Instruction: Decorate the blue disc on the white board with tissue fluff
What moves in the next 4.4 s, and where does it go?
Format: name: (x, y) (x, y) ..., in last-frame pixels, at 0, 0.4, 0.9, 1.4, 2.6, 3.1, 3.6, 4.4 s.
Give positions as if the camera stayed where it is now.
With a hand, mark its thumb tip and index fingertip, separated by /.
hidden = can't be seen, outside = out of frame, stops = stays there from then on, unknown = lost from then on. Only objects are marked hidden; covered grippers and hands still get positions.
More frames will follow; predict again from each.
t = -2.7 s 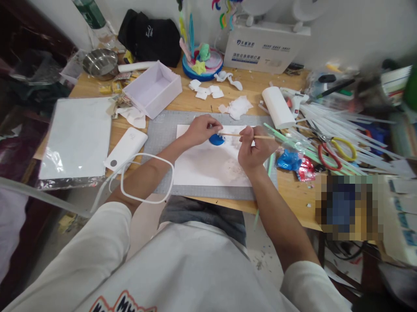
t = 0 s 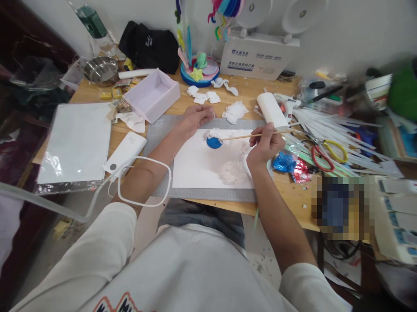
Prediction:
long wooden skewer: (263, 134) (251, 137) (251, 135) (250, 140) (239, 142) (209, 109) (273, 121) (274, 131)
small white tissue piece: (212, 115) (205, 126) (210, 136) (212, 137) (212, 136) (209, 134) hidden hidden
left hand: (211, 109)/(210, 109) (203, 126)/(202, 124) (209, 138)/(209, 135) (211, 137)/(212, 132) (211, 136)/(212, 133) (206, 138)/(210, 133) (210, 132)/(212, 132) (229, 113)/(235, 109)
right hand: (275, 122)/(250, 135) (243, 128)/(231, 138) (248, 127)/(235, 136) (253, 131)/(237, 139) (232, 136)/(227, 144) (201, 104)/(213, 115) (305, 102)/(271, 121) (295, 119)/(266, 132)

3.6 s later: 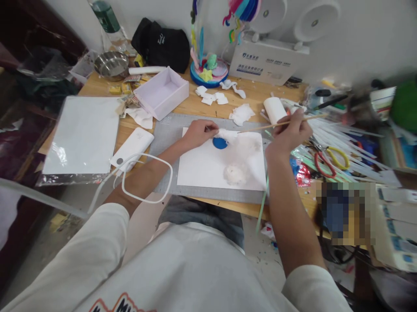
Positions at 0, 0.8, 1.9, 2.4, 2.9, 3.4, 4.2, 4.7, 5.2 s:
long wooden skewer: (281, 124) (281, 134) (280, 134) (262, 136) (258, 136) (260, 139) (222, 116) (252, 125) (278, 133)
small white tissue piece: hidden hidden (236, 106) (216, 116) (215, 140) (217, 139) (215, 135) hidden hidden
left hand: (216, 131)/(219, 131) (236, 114)/(242, 110) (235, 106)/(237, 108) (211, 118)/(211, 114) (210, 141)/(212, 142) (213, 135)/(215, 136) (208, 133)/(213, 135) (216, 140)/(217, 134) (233, 114)/(237, 112)
right hand: (316, 106)/(279, 123) (303, 123)/(273, 134) (301, 121)/(271, 134) (260, 127)/(244, 137) (256, 125)/(243, 135) (262, 130)/(245, 138) (212, 112)/(225, 128) unknown

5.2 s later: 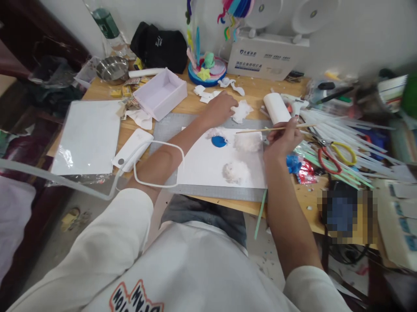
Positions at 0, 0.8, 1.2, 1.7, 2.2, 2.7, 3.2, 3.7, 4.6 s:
long wooden skewer: (278, 129) (279, 128) (272, 131) (255, 135) (248, 138) (243, 140) (201, 114) (261, 91) (287, 126)
small white tissue piece: hidden (240, 92) (220, 141) (216, 138) (215, 138) (214, 137) (211, 134) hidden hidden
left hand: (232, 112)/(235, 110) (234, 99)/(238, 98) (214, 139)/(216, 140) (213, 136)/(215, 136) (214, 137)/(215, 136) (214, 136)/(215, 135) (206, 137)/(211, 134) (211, 137)/(213, 133) (233, 111)/(235, 115)
right hand: (306, 115)/(276, 128) (303, 115)/(271, 129) (295, 117)/(265, 131) (261, 126)/(244, 135) (247, 131)/(236, 138) (237, 133)/(231, 142) (187, 105)/(202, 107) (303, 53)/(272, 91) (322, 115)/(286, 126)

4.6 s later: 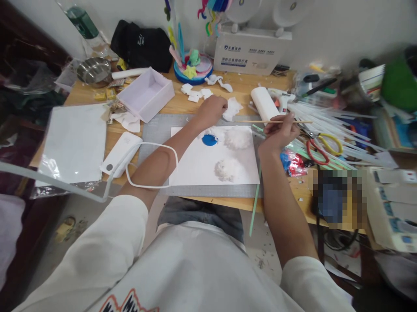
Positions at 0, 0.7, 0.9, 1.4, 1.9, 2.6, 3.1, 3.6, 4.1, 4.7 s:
long wooden skewer: (274, 121) (258, 126) (249, 130) (241, 134) (233, 128) (214, 118) (270, 124) (266, 125) stops
small white tissue piece: (229, 107) (205, 119) (206, 138) (206, 138) (205, 135) (204, 135) hidden hidden hidden hidden
small white tissue piece: hidden hidden hidden hidden hidden hidden hidden hidden (230, 102) (213, 139)
left hand: (221, 109)/(224, 113) (201, 119)/(203, 119) (204, 136)/(205, 136) (202, 135)/(205, 135) (202, 136)/(205, 135) (197, 138)/(205, 133) (200, 122)/(208, 118) unknown
right hand: (305, 109)/(272, 122) (282, 111)/(257, 126) (265, 117)/(245, 130) (243, 125)/(230, 135) (228, 118)/(224, 131) (209, 108)/(218, 117) (297, 103)/(269, 121) (294, 110)/(263, 125) (298, 113)/(265, 124) (295, 114)/(264, 125)

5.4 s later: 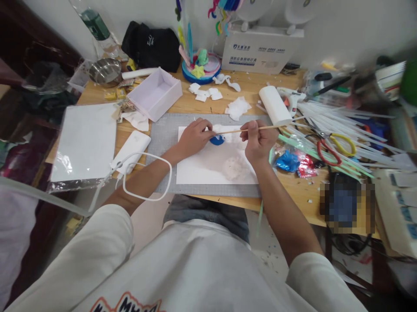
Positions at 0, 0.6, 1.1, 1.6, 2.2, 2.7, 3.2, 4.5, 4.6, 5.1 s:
long wooden skewer: (257, 129) (252, 124) (246, 126) (222, 106) (258, 98) (259, 124) (266, 127) stops
left hand: (213, 135)/(214, 137) (209, 134)/(213, 130) (210, 134)/(212, 132) (206, 135)/(212, 132) (215, 135)/(213, 131) (212, 133)/(212, 131) (211, 115)/(216, 113) unknown
right hand: (252, 120)/(240, 131) (242, 117)/(235, 131) (242, 117)/(236, 131) (210, 95)/(222, 109) (259, 77)/(246, 106) (270, 106)/(250, 124) (294, 110)/(261, 127) (290, 111)/(258, 127) stops

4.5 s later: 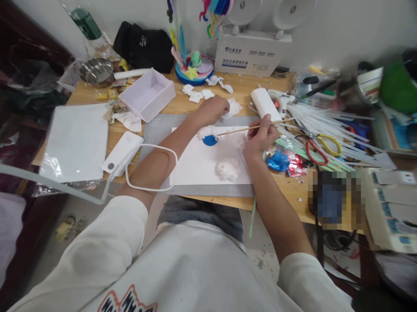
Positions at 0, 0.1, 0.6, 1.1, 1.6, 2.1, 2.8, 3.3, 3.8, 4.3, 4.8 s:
long wooden skewer: (258, 127) (258, 128) (258, 128) (258, 127) (245, 134) (243, 133) (233, 127) (216, 113) (245, 119) (272, 124) (270, 126)
small white tissue piece: hidden hidden (224, 98) (213, 135) (211, 137) (210, 136) (205, 133) (208, 132) hidden hidden hidden
right hand: (278, 113)/(250, 128) (278, 113)/(250, 128) (279, 114)/(249, 129) (283, 114)/(253, 129) (256, 123)/(237, 134) (244, 126)/(232, 135) (229, 119)/(227, 133) (207, 105)/(221, 121) unknown

